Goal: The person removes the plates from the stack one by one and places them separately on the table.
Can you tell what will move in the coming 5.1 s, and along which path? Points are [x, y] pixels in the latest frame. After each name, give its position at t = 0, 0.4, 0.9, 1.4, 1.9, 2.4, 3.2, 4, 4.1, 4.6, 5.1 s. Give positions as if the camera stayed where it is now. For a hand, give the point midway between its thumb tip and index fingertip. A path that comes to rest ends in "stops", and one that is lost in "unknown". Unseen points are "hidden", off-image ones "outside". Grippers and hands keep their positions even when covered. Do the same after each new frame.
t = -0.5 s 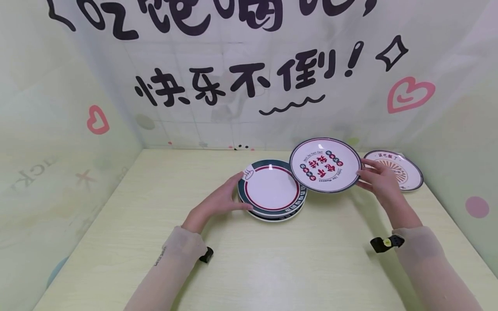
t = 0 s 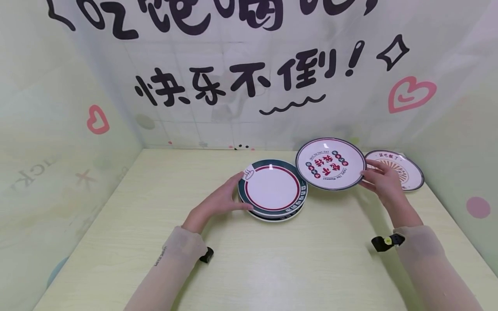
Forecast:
right hand: [354, 166] [355, 166] [355, 169] [353, 170] [353, 172] [355, 173] [360, 172] [352, 169] [350, 168] [343, 168] [332, 169]

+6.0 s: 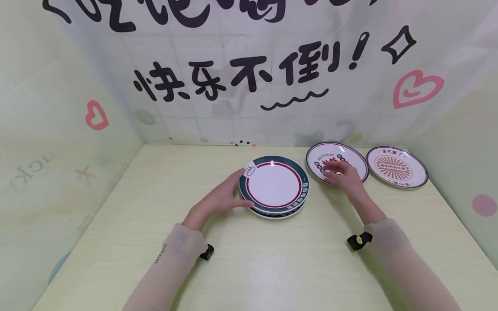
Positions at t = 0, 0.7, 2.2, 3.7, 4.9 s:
green-rimmed plate with red ring: [274, 185] [274, 185] [274, 185] [292, 182] [326, 184]
right hand: [318, 168] [306, 171] [298, 175] [316, 171] [352, 174]

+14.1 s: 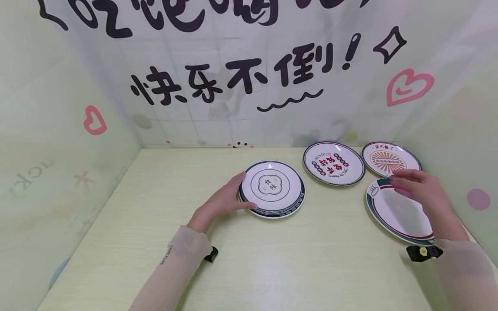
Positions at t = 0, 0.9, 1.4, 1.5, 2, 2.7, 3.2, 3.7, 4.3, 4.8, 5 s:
right hand: [383, 175] [347, 169] [330, 169] [328, 169] [319, 171] [309, 174] [303, 176] [296, 178] [292, 181] stops

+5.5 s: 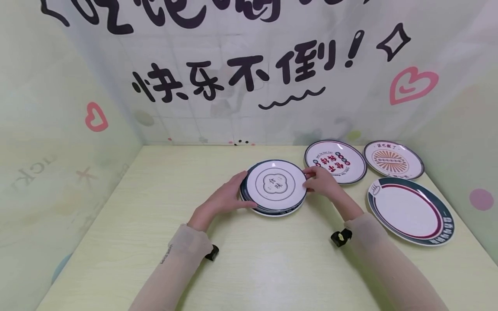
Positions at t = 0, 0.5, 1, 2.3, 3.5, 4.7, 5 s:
white plate with black flower outline: [276, 184] [291, 185] [318, 186] [342, 209] [351, 212] [344, 218] [344, 218]
right hand: [296, 179] [311, 174] [338, 175] [361, 194] [367, 195] [349, 182] [337, 175]

